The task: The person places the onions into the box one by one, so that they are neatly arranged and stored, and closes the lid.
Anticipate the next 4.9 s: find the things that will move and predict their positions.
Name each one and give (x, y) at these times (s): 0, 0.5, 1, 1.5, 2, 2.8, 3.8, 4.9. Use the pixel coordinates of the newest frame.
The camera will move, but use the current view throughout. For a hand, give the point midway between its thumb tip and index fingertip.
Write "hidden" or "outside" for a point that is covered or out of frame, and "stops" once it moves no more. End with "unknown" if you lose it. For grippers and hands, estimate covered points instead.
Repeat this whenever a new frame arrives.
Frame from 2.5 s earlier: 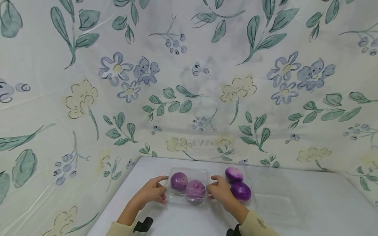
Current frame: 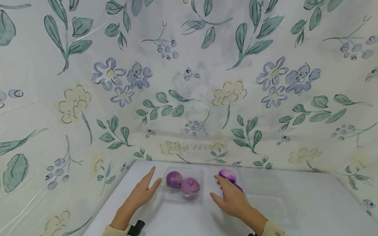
left hand: (150, 172) (151, 168) (149, 167) (148, 161) (168, 163) (214, 175) (230, 193) (229, 194)
right hand: (202, 183) (235, 177) (260, 179) (269, 183) (264, 189) (266, 196) stops

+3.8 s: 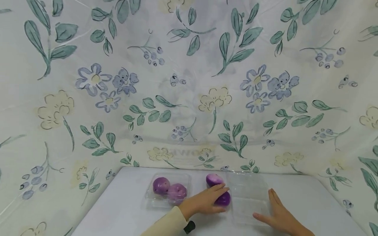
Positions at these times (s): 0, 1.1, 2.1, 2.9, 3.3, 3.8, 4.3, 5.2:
dark purple onion: (221, 198) (222, 198) (221, 201) (219, 198) (222, 193) (227, 189) (232, 186) (251, 190)
left hand: (217, 198) (216, 198) (216, 202) (214, 199) (217, 194) (222, 190) (228, 186) (246, 189)

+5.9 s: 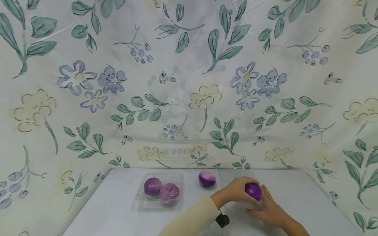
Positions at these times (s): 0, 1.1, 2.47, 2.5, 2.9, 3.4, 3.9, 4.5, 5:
dark purple onion: (252, 193) (254, 199) stops
left hand: (247, 192) (249, 200) (249, 196) (248, 195) (247, 184) (240, 180) (232, 172) (218, 164) (213, 165)

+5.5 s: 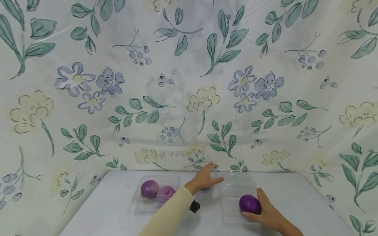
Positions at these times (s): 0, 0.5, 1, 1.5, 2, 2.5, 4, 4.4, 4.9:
purple onion with a whitish patch: (206, 184) (209, 184) (210, 187) (210, 187) (209, 188) (207, 187) (225, 176) (236, 181) (240, 192)
left hand: (210, 171) (206, 177) (207, 182) (206, 182) (205, 183) (203, 183) (221, 173) (232, 180) (236, 190)

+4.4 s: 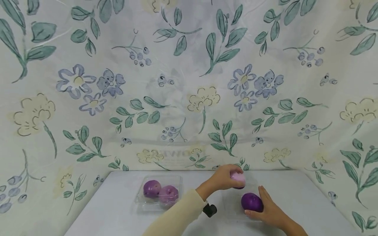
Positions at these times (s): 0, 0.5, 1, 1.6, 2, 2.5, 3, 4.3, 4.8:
purple onion with a whitish patch: (237, 180) (240, 191) (239, 194) (235, 196) (233, 198) (230, 202) (224, 203) stops
left hand: (233, 178) (238, 189) (236, 192) (233, 195) (232, 198) (232, 193) (224, 181) (211, 180) (213, 181)

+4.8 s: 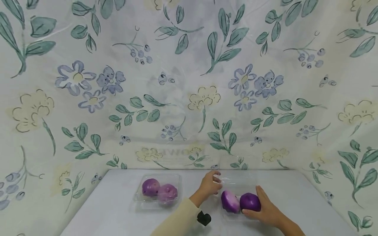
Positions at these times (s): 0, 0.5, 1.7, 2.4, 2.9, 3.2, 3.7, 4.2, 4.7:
dark purple onion: (250, 203) (250, 203) (250, 203) (250, 203) (250, 203) (250, 203) (250, 203) (235, 201) (221, 193)
purple onion with a whitish patch: (230, 202) (230, 202) (230, 202) (230, 202) (230, 202) (230, 202) (230, 202) (216, 199) (204, 192)
clear plastic clamshell box: (240, 199) (240, 198) (235, 197) (235, 200) (233, 200) (233, 199) (233, 199) (228, 197) (217, 191)
left hand: (212, 180) (212, 182) (204, 186) (206, 191) (206, 195) (206, 194) (205, 195) (201, 192) (190, 185)
right hand: (240, 197) (240, 197) (242, 195) (245, 196) (245, 199) (246, 201) (245, 200) (240, 196) (228, 190)

